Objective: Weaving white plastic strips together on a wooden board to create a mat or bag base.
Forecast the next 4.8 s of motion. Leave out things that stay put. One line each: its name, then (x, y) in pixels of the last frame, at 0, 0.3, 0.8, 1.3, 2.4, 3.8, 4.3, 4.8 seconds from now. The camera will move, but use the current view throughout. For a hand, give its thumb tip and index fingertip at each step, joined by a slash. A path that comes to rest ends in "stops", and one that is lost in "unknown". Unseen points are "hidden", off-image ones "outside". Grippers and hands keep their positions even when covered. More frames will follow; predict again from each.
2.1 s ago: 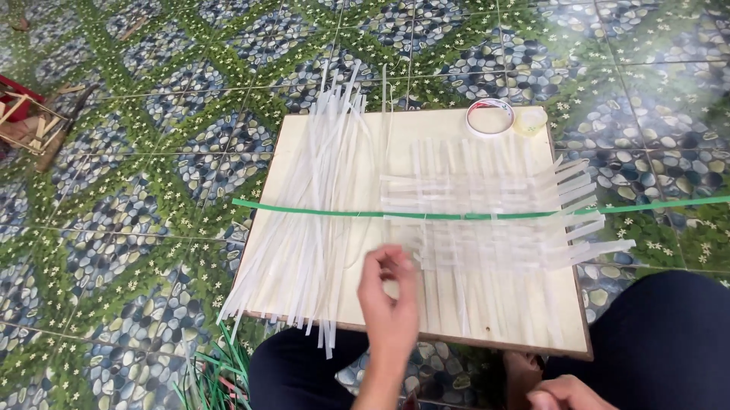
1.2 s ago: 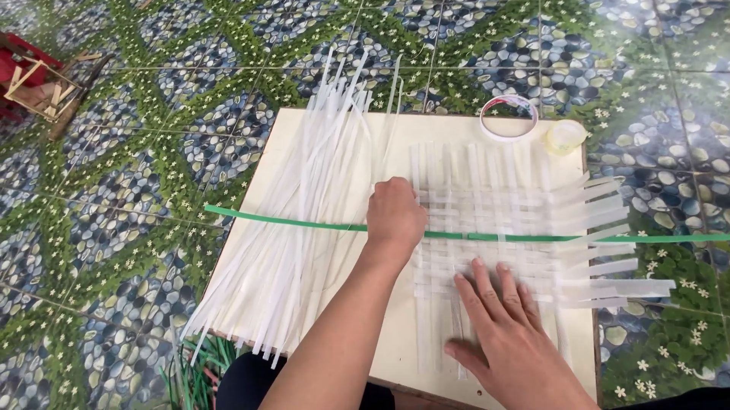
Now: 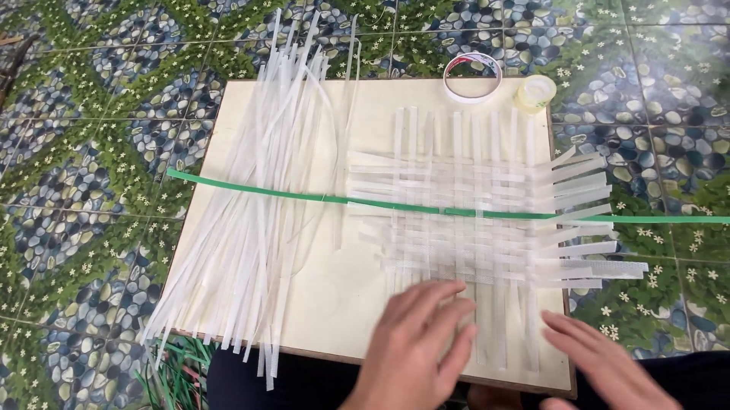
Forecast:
woven white plastic strip mat with a green center strip: (468, 219) (462, 219) (458, 220) (454, 210) (455, 225) (446, 228) (447, 230) (455, 231)
left hand: (473, 326)/(472, 300) (494, 356)/(475, 293) (425, 332)/(410, 298) (394, 246)/(363, 217) (417, 281)/(407, 250) (421, 281)/(388, 271) (419, 279)/(390, 265) (406, 277)/(373, 232)
right hand: (541, 403)/(536, 325) outside/(498, 330) (515, 371)/(501, 330) (442, 287)/(439, 247) (430, 268)/(420, 228) (435, 254)/(417, 247) (424, 266)/(416, 248) (428, 269)/(415, 244)

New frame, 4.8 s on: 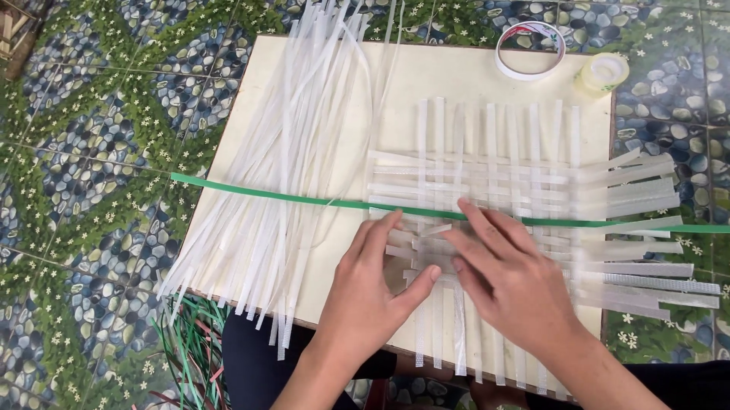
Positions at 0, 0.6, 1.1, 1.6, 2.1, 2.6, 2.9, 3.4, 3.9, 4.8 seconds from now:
left hand: (435, 268)/(402, 214) (422, 246)/(410, 247) (429, 262)/(437, 249) (428, 273)/(441, 249) (421, 267)/(425, 265) (429, 270)/(426, 277) (421, 265)/(431, 248) (428, 275)/(400, 222) (429, 292)/(399, 264) (424, 282)/(401, 264)
right hand: (457, 261)/(447, 233) (443, 271)/(437, 238) (470, 271)/(445, 243) (467, 249)/(450, 227) (461, 245)/(461, 248) (464, 244)/(466, 249) (463, 247)/(464, 251) (460, 252)/(450, 244) (459, 264)/(434, 244) (461, 267)/(431, 245)

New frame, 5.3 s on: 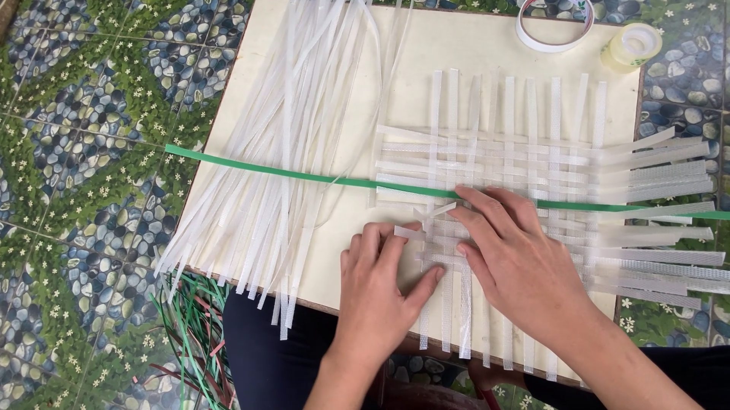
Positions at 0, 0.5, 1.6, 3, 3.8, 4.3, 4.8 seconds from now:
left hand: (442, 268)/(417, 239) (432, 273)/(426, 213) (424, 236)/(409, 220) (458, 262)/(427, 238) (434, 254)/(449, 237) (444, 266)/(438, 233) (436, 267)/(433, 236)
right hand: (461, 249)/(456, 213) (460, 247)/(453, 212) (468, 250)/(443, 231) (472, 254)/(449, 241) (457, 265)/(463, 254) (462, 231)/(455, 235) (464, 239)/(453, 230)

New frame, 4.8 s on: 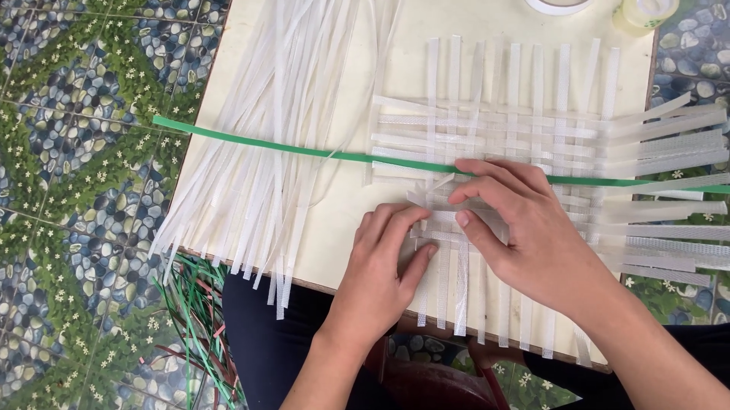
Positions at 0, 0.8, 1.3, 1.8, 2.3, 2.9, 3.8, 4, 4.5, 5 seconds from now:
left hand: (433, 246)/(430, 214) (436, 254)/(431, 215) (434, 249)/(425, 208) (425, 240)/(423, 225) (428, 242)/(431, 226) (429, 256)/(432, 229) (435, 259)/(430, 230) (435, 254)/(420, 235) (432, 252)/(420, 238) (417, 243)/(410, 254)
right hand: (463, 217)/(451, 207) (462, 220)/(451, 219) (458, 230)/(454, 199) (457, 239)/(447, 234) (455, 241)/(452, 232) (454, 243)/(448, 214) (458, 248)/(451, 238) (459, 247)/(451, 241) (456, 248)/(452, 243) (458, 248)/(458, 235)

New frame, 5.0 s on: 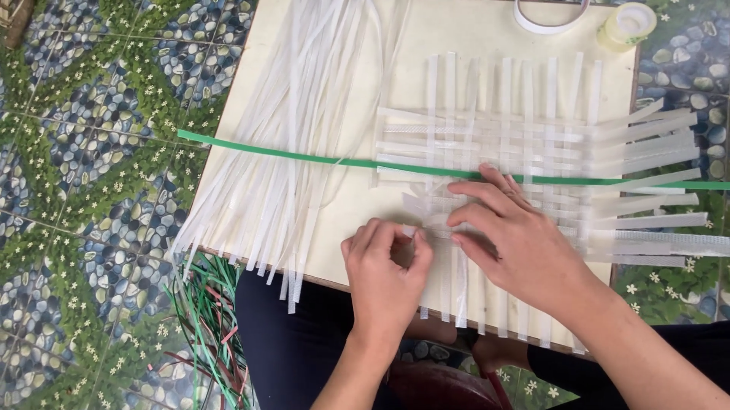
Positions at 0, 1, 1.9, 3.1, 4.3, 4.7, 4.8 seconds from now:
woven white plastic strip mat with a green center strip: (510, 184) (511, 186) (513, 185) (510, 188) (500, 188) (483, 187) (482, 183)
left hand: (418, 237)/(411, 246) (426, 251)/(435, 238) (438, 249)/(440, 241) (426, 211)/(424, 196) (414, 190)/(417, 175) (402, 184)/(385, 149) (388, 190)/(369, 154)
right hand: (455, 241)/(455, 230) (462, 233)/(452, 228) (460, 241)/(453, 227) (458, 251)/(443, 222) (483, 365)/(440, 331) unknown

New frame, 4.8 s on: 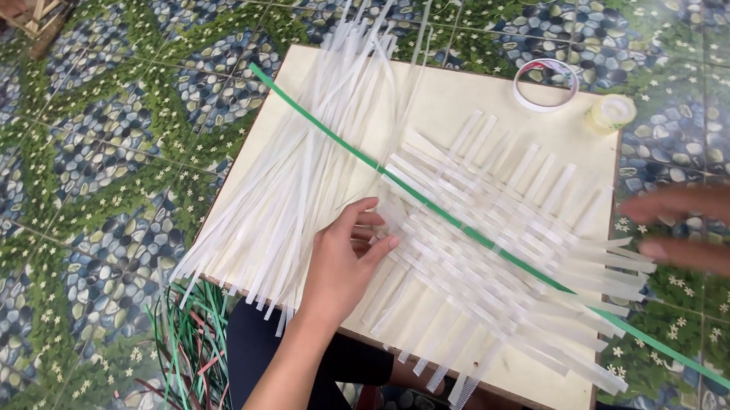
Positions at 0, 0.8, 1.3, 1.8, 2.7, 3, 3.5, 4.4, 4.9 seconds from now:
woven white plastic strip mat with a green center strip: (479, 241) (479, 249) (478, 250) (480, 256) stops
left hand: (392, 239)/(377, 204) (440, 285)/(433, 255) (439, 281)/(407, 241) (437, 289)/(407, 241) (430, 287)/(409, 238) (431, 290)/(415, 242) (431, 290)/(414, 242) (428, 283)/(394, 245) (428, 284)/(394, 246)
right hand: (637, 248)/(618, 206) (494, 202)/(486, 155) (485, 207)/(474, 157) (491, 215)/(490, 166) (501, 222)/(507, 174) (521, 219)/(516, 179) (519, 220)/(514, 171) stops

